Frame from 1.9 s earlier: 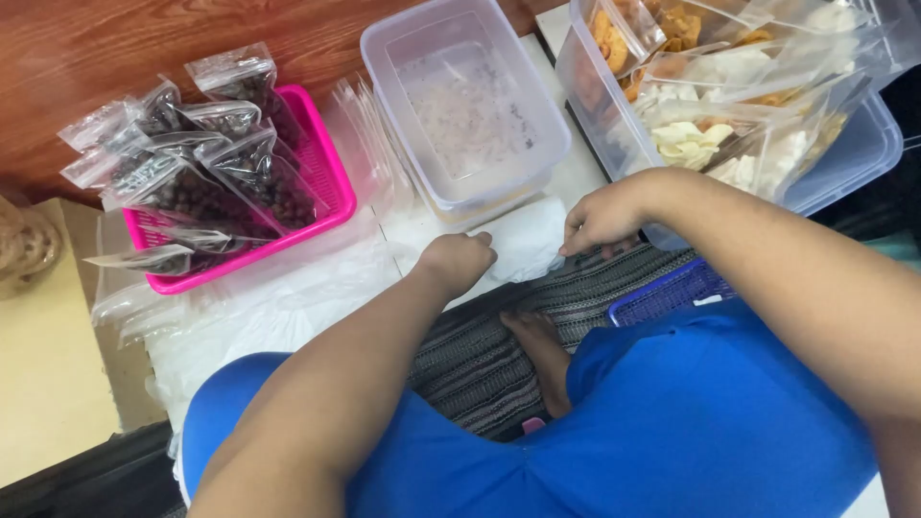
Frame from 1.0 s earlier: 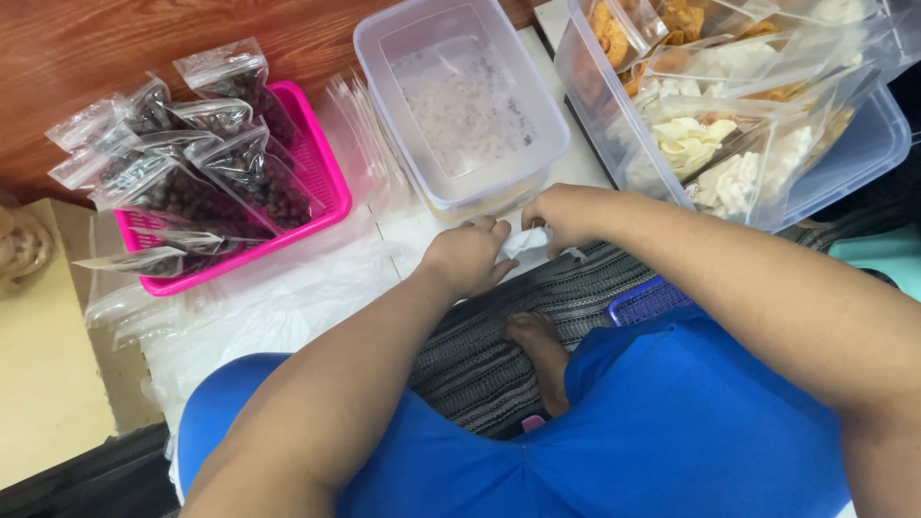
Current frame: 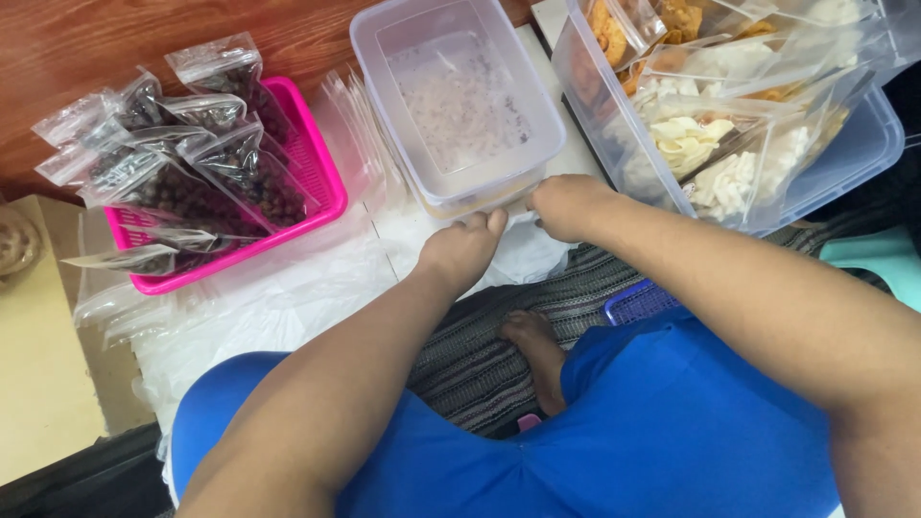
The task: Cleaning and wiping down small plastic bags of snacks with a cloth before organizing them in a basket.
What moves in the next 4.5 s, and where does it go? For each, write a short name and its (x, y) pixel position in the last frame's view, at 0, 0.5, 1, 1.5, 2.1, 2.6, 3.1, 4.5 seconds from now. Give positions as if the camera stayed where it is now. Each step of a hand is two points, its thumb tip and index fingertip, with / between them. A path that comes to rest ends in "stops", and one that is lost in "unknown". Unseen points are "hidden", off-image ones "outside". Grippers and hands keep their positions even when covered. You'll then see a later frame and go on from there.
white wiping cloth: (524, 237) (514, 220) (515, 213) (542, 202) (534, 180) (376, 176) (271, 157) (250, 198)
crumpled white cloth: (527, 265) (543, 259) (529, 253) (519, 255) (489, 246) stops
left hand: (476, 243)/(487, 227) (514, 289)/(534, 253) (504, 278)/(509, 242) (507, 270)/(498, 241) (488, 269)/(432, 201) (320, 147)/(332, 172) (206, 167)/(220, 140) (241, 178)/(237, 130)
right hand: (543, 223)/(535, 216) (536, 207)/(527, 206) (540, 195)/(535, 199) (571, 182)/(560, 182) (551, 134)/(573, 154) (396, 122)/(402, 138) (323, 147)/(306, 101) (291, 231)/(322, 213)

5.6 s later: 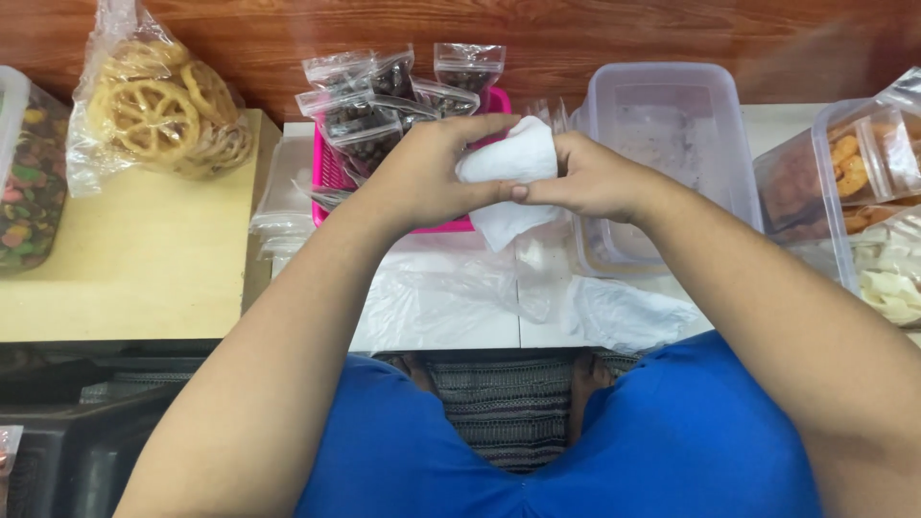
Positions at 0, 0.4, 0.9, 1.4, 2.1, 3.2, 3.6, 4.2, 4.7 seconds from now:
white wiping cloth: (511, 176) (513, 176) (504, 185) (476, 173) (446, 151) (475, 142) (477, 130) (438, 150) (504, 108)
small zip bag of dark chocolate balls: hidden hidden hidden (414, 175) (425, 191) (422, 166) (438, 203) (462, 158) (479, 174)
left hand: (521, 195)/(519, 122) (506, 183)/(514, 154) (494, 185)/(499, 159) (419, 226)/(421, 148) (418, 184)/(420, 174) (429, 134)/(416, 109) (459, 184)/(429, 142) (508, 205)/(438, 106) (491, 167)/(467, 87)
right hand: (505, 200)/(489, 174) (533, 195)/(492, 167) (545, 152)/(549, 85) (485, 156)/(474, 148) (445, 139)/(426, 120) (418, 154)/(426, 159) (478, 156)/(464, 96) (431, 210)/(425, 138) (476, 146)/(504, 79)

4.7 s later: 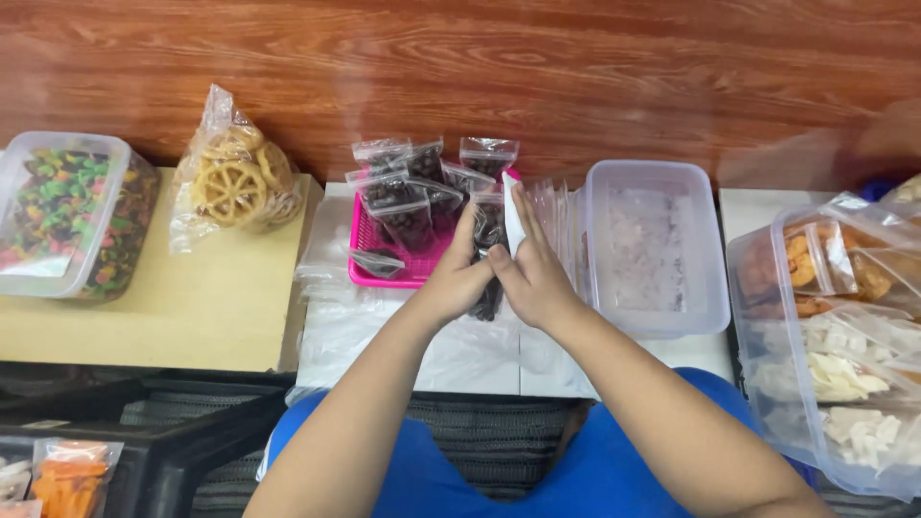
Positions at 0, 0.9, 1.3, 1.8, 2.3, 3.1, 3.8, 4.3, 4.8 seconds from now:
white wiping cloth: (511, 213) (466, 243) (478, 215) (499, 231) (474, 240) (479, 173) (485, 199) (511, 217) (535, 211)
small zip bag of dark chocolate balls: (489, 256) (452, 221) (460, 234) (461, 233) (462, 230) (476, 253) (463, 256) (465, 258) (488, 217)
left hand: (499, 254)/(483, 189) (410, 190)/(429, 180) (437, 194)/(440, 179) (428, 194)/(439, 185) (445, 186)/(458, 180) (461, 197)/(477, 187) (461, 193)/(485, 193) (484, 248)/(467, 227) (512, 266)/(487, 172)
right hand: (488, 243)/(513, 188) (459, 296)/(464, 238) (468, 268)/(471, 209) (517, 218)/(493, 202) (466, 255)/(466, 203) (486, 212)/(482, 175) (462, 262)/(468, 207) (505, 234)/(499, 201) (520, 194)/(519, 191)

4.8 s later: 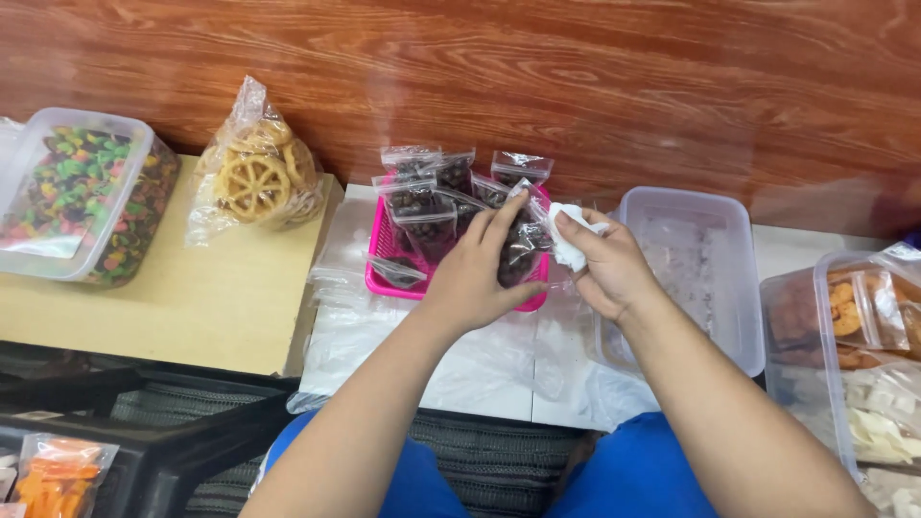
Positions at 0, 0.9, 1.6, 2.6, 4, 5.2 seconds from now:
white wiping cloth: (570, 235) (484, 216) (467, 274) (510, 218) (498, 243) (555, 231)
small zip bag of dark chocolate balls: (521, 237) (486, 264) (463, 233) (498, 261) (489, 247) (477, 282)
left hand: (545, 293)/(527, 191) (470, 201)/(514, 212) (442, 191)/(473, 190) (493, 206)/(509, 207) (482, 194)/(520, 206) (504, 253)/(528, 249)
right hand: (556, 216)/(553, 212) (478, 279)/(481, 208) (447, 369)/(461, 269) (488, 287)/(511, 212) (470, 315)/(494, 238) (530, 246)/(538, 217)

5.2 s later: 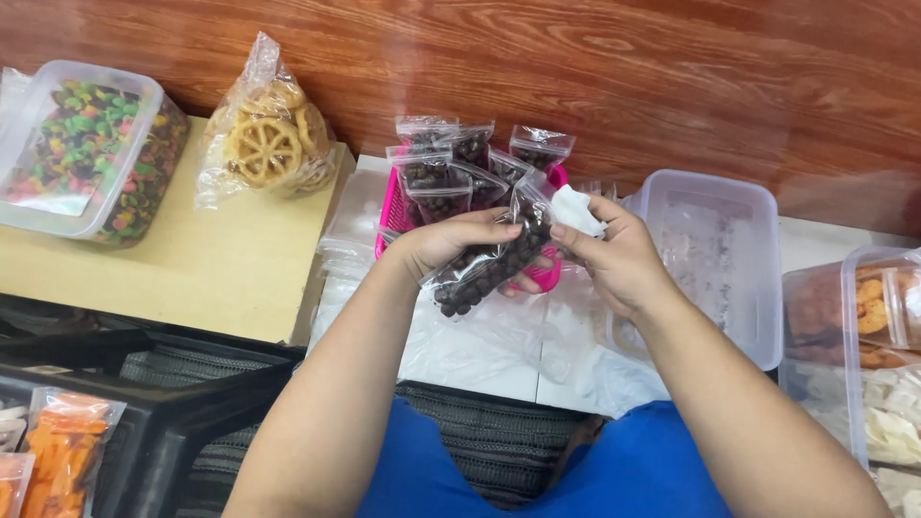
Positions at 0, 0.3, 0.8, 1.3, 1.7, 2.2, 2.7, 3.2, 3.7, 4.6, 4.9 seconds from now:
white wiping cloth: (576, 211) (597, 193) (516, 219) (551, 187) (527, 214) (567, 206) (532, 207) (501, 239) (445, 262) (486, 221) (518, 185)
small zip bag of dark chocolate balls: (492, 259) (489, 219) (524, 220) (524, 220) (524, 220) (524, 220) (524, 220) (524, 220) (524, 220) (524, 220) hidden
small zip bag of dark chocolate balls: (391, 237) (395, 243) (400, 250) (422, 216) (466, 225) (480, 228) (477, 259) (497, 204) (449, 201) (476, 238) (495, 255)
left hand: (522, 230)/(546, 228) (481, 186)/(471, 172) (396, 253)/(409, 234) (432, 223)/(437, 211) (479, 169)/(474, 165) (502, 179)/(510, 180) (504, 187)/(524, 191) (487, 159)/(508, 137) (409, 152)/(430, 130) (461, 158)/(481, 148) (495, 173)/(517, 175)
right hand: (549, 225)/(558, 195) (568, 194)/(583, 174) (496, 227)/(500, 206) (548, 187)/(545, 178) (526, 210)/(516, 194) (561, 194)/(560, 180) (500, 245)/(508, 194) (431, 315)/(455, 237) (426, 352)/(438, 256) (457, 292)/(480, 214) (493, 239)/(518, 173)

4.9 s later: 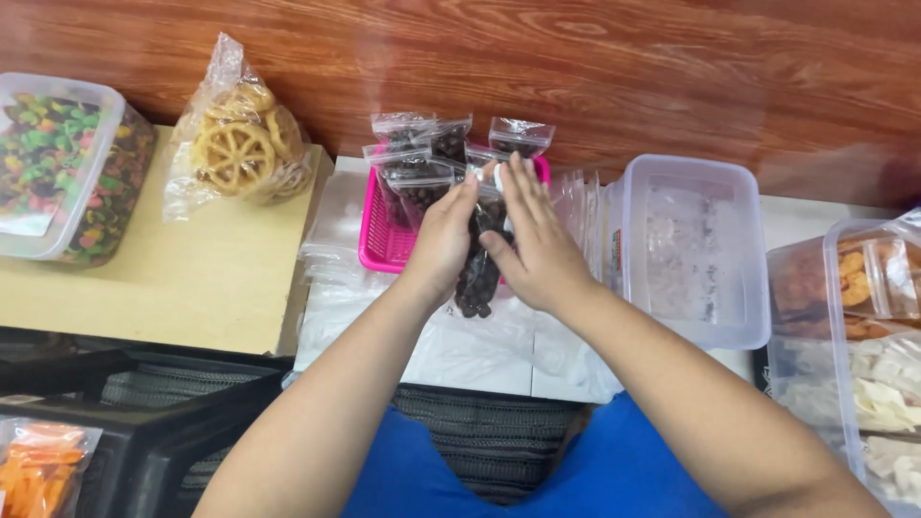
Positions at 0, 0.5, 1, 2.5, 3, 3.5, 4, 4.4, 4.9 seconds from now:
white wiping cloth: (501, 178) (499, 184) (493, 184) (476, 221) (498, 233) (500, 234) (473, 222) (526, 225) (545, 227)
small zip bag of dark chocolate balls: (481, 252) (483, 255) (477, 257) (480, 240) (469, 246) (470, 249) (467, 258) (473, 252) (499, 211)
left hand: (477, 168)/(499, 168) (482, 173)/(505, 174) (484, 174)/(505, 173) (451, 160)/(470, 150) (472, 166)/(497, 166) (480, 169)/(503, 169) (466, 171)/(490, 179) (503, 226)/(486, 175) (512, 252)/(477, 155)
right hand: (478, 235)/(500, 167) (476, 242)/(498, 173) (474, 246)/(499, 173) (452, 312)/(467, 214) (444, 316)/(450, 234) (443, 324)/(446, 234) (458, 295)/(462, 212) (502, 235)/(499, 210) (530, 198)/(526, 204)

